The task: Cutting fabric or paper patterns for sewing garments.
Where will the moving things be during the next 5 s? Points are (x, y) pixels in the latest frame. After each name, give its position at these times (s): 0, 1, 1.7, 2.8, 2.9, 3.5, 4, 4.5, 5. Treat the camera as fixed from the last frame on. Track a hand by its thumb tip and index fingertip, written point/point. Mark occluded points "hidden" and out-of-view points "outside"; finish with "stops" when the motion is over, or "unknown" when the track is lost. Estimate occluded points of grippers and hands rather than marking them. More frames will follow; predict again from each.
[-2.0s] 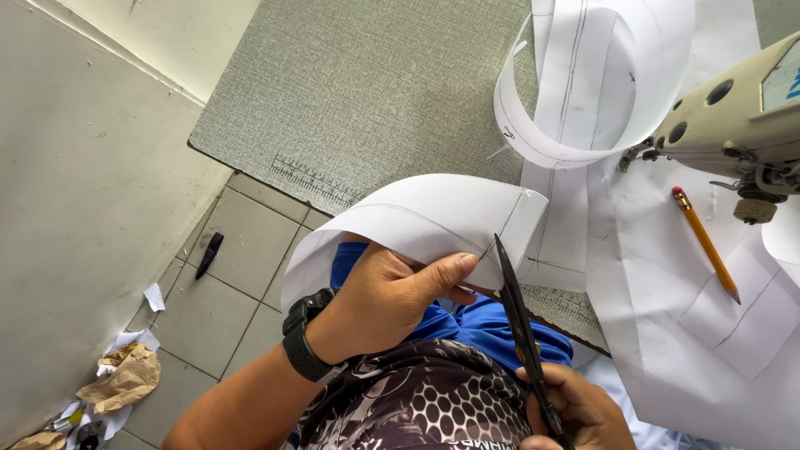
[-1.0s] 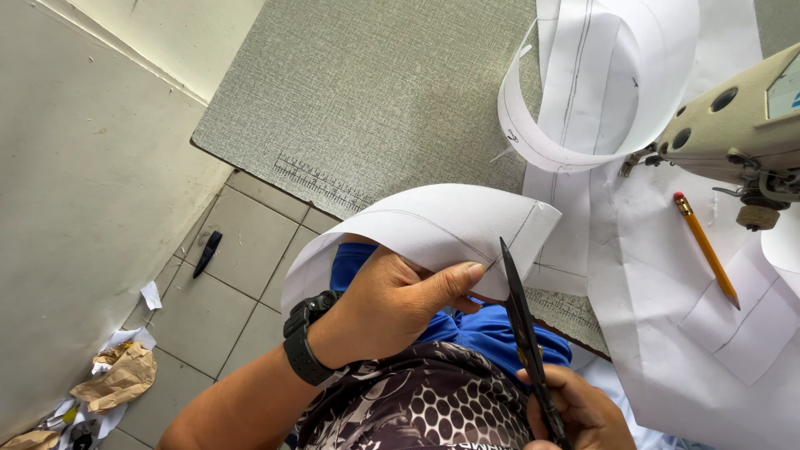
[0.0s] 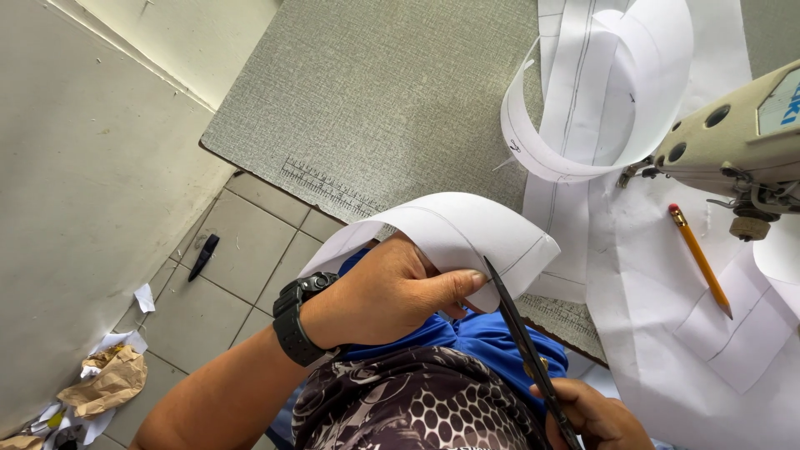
white collar pattern piece: (448, 234) (443, 230) (430, 230) (424, 280) (422, 281) (429, 253) (429, 241) (426, 243) (417, 282)
black tailor scissors: (530, 355) (530, 358) (531, 364) (523, 353) (524, 352) (534, 362) (541, 376) (536, 362) (513, 349)
left hand: (474, 283)/(490, 272) (465, 278)/(486, 252) (462, 262)/(476, 258) (494, 299)/(496, 296) (492, 296)/(494, 293) (474, 298)/(474, 283) (465, 300)/(470, 259) (471, 291)/(474, 273) (493, 300)/(492, 288)
right hand: (558, 425)/(536, 388) (558, 429)/(538, 399) (565, 424)/(543, 402) (517, 415)/(504, 386) (520, 420)/(506, 388) (560, 424)/(538, 398) (571, 426)/(552, 403) (566, 420)/(547, 398) (514, 410)/(496, 382)

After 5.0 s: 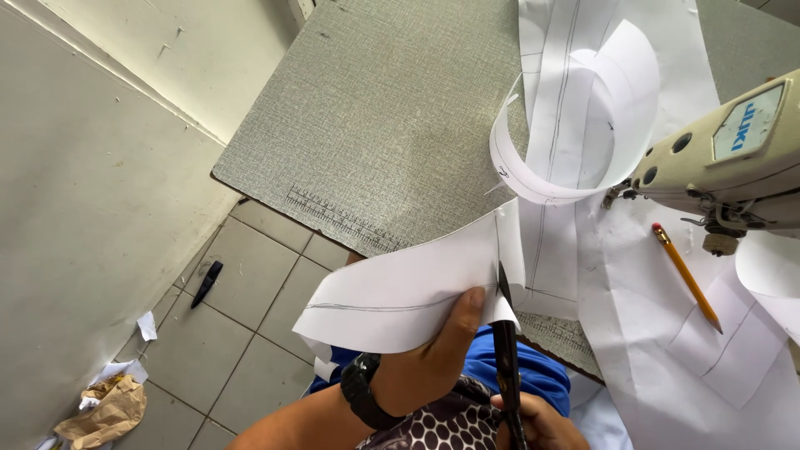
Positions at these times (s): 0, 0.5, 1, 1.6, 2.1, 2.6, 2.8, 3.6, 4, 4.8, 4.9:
white collar pattern piece: (412, 294) (413, 298) (415, 298) (413, 310) (398, 298) (385, 288) (386, 294) (343, 370) (455, 448) (565, 341) (553, 376)
black tailor scissors: (508, 365) (501, 365) (498, 357) (505, 349) (534, 329) (527, 277) (528, 260) (551, 250) stops
left hand: (481, 308)/(480, 298) (482, 309)/(487, 310) (486, 311)/(492, 303) (492, 328)/(493, 320) (471, 317)/(474, 331) (440, 308)/(464, 292) (438, 315)/(460, 294) (92, 315)/(148, 309) (341, 370)/(353, 321) (557, 358)/(561, 324) (562, 349)/(538, 258)
right hand: (511, 428)/(493, 400) (495, 427)/(486, 392) (467, 446)/(485, 388) (470, 437)/(490, 379) (494, 410)/(518, 365) (524, 356)/(531, 283) (524, 343)/(534, 263) (562, 428)/(547, 417) (639, 430)/(670, 419) (563, 352)/(565, 328) (563, 353)/(561, 337)

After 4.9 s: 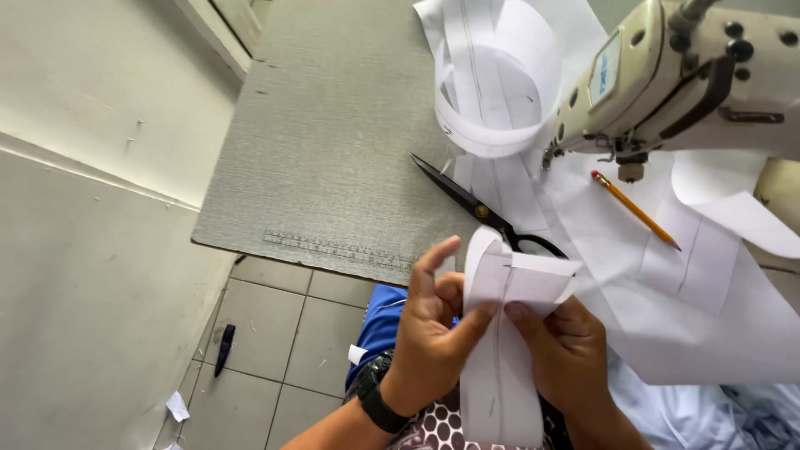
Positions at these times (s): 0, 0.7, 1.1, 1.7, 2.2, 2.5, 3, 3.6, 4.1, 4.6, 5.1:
white collar pattern piece: (505, 337) (513, 327) (517, 322) (515, 327) (514, 332) (515, 334) (511, 334) (508, 333) (508, 332) (511, 334) (512, 326)
left hand: (493, 312)/(457, 241) (495, 289)/(499, 285) (499, 291)/(503, 284) (500, 293)/(504, 287) (499, 293)/(505, 291) (499, 292)/(503, 297) (495, 290)/(498, 295) stops
right hand: (518, 316)/(514, 303) (528, 325)/(531, 310) (532, 321)/(532, 310) (530, 326)/(533, 309) (529, 330)/(532, 312) (531, 331)/(532, 321) (527, 324)/(524, 318) (538, 317)/(526, 308) (535, 322)/(529, 311) (535, 323)/(530, 314) (605, 299)/(554, 288)

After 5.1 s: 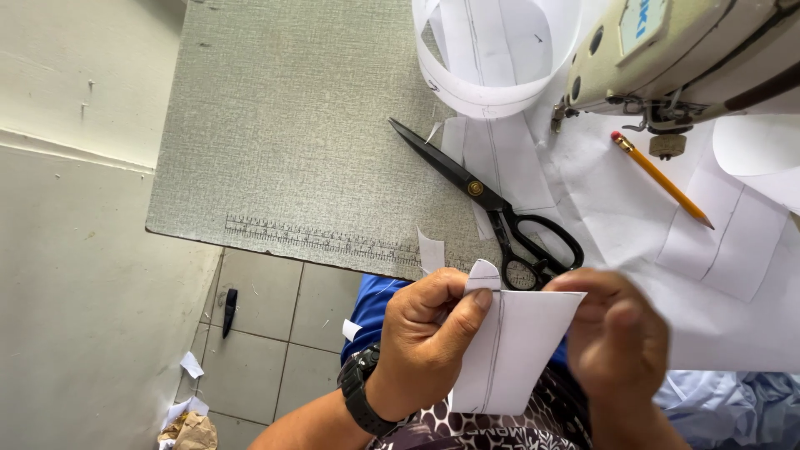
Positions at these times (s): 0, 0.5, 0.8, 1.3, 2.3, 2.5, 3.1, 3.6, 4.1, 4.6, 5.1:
white collar pattern piece: (510, 344) (467, 359) (453, 353) (451, 351) (445, 358) stops
black tailor scissors: (492, 204) (478, 201) (485, 207) (499, 298) (500, 293) (501, 292) (507, 293) (516, 294) stops
left hand: (484, 302)/(490, 307) (445, 303)/(452, 307) (432, 303)/(435, 313) (436, 300)/(444, 305) (433, 304)/(438, 309) stops
right hand: (630, 308)/(565, 286) (508, 276)/(502, 223) (533, 289)/(511, 211) (534, 410)/(509, 338) (548, 404)/(526, 336) (554, 402)/(529, 336) (572, 380)/(543, 336) (586, 383)/(552, 335) (583, 379)/(553, 335) (581, 379)/(548, 338) (581, 384)/(555, 339)

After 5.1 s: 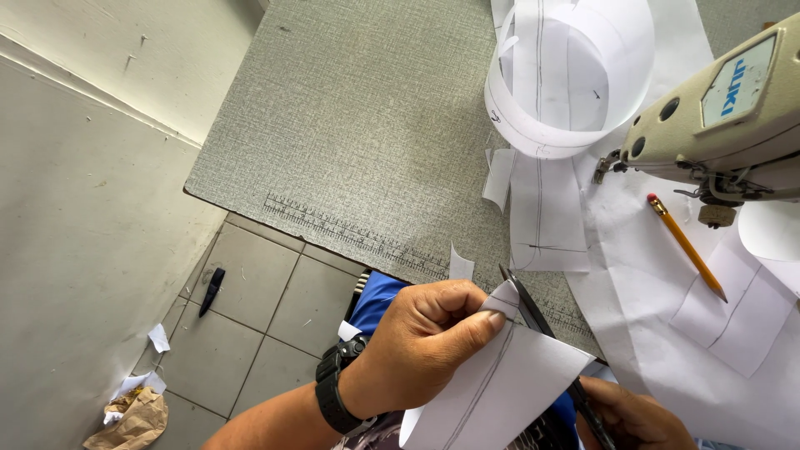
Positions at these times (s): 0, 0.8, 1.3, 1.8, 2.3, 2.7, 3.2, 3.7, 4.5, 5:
white collar pattern piece: (500, 381) (496, 388) (486, 394) (478, 396) (483, 360) (493, 359) (500, 354) (519, 364) (504, 325) (467, 283)
black tailor scissors: (545, 330) (548, 336) (555, 354) (578, 358) (553, 270) (546, 239) (553, 243) stops
left hand: (494, 325)/(500, 333) (496, 330)/(496, 340) (493, 338)/(491, 351) (486, 340)/(484, 353) (464, 312)/(469, 322) (469, 325)/(470, 333) (482, 319)/(487, 324) (494, 321)/(497, 326) (504, 303)/(499, 318) (457, 245)/(457, 257)
right hand: (588, 435)/(569, 385) (592, 411)/(574, 392) (607, 425)/(585, 386) (610, 374)/(599, 415) (568, 353)/(558, 276) (585, 314)/(562, 251) (540, 327)/(524, 310) (552, 331)/(539, 321) (531, 353)/(514, 323) (520, 363)/(514, 359)

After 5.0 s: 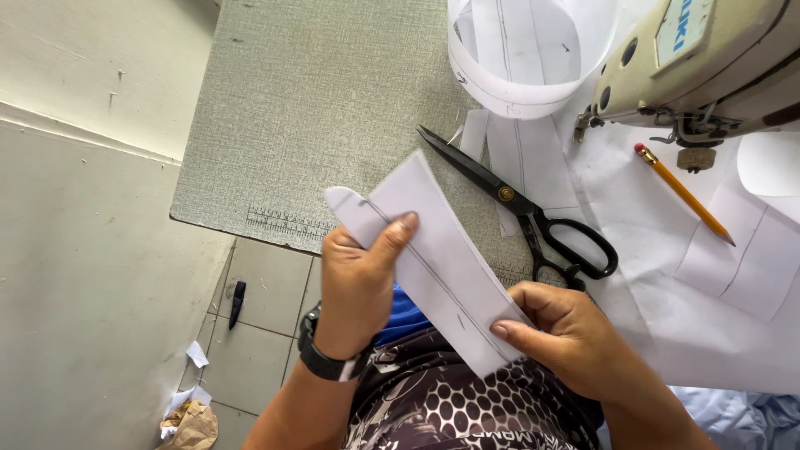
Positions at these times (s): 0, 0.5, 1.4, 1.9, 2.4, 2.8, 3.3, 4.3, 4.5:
white collar pattern piece: (431, 262) (421, 247) (426, 245) (432, 245) (421, 243) (423, 250) (419, 263) (419, 273) (420, 273)
left hand: (407, 227)/(413, 239) (383, 215)/(389, 211) (384, 213)/(389, 205) (388, 206)/(401, 210) (387, 199)/(397, 212) (390, 209)/(400, 211) (384, 224)/(396, 240) (376, 248)/(381, 270) (376, 248)/(387, 264)
right hand: (500, 334)/(495, 330) (509, 316)/(502, 307) (516, 308)/(540, 278) (511, 310)/(513, 299) (487, 318)/(501, 278) (481, 330)/(490, 294) (479, 342)/(486, 317) (488, 352)/(494, 329) (491, 356)/(497, 332)

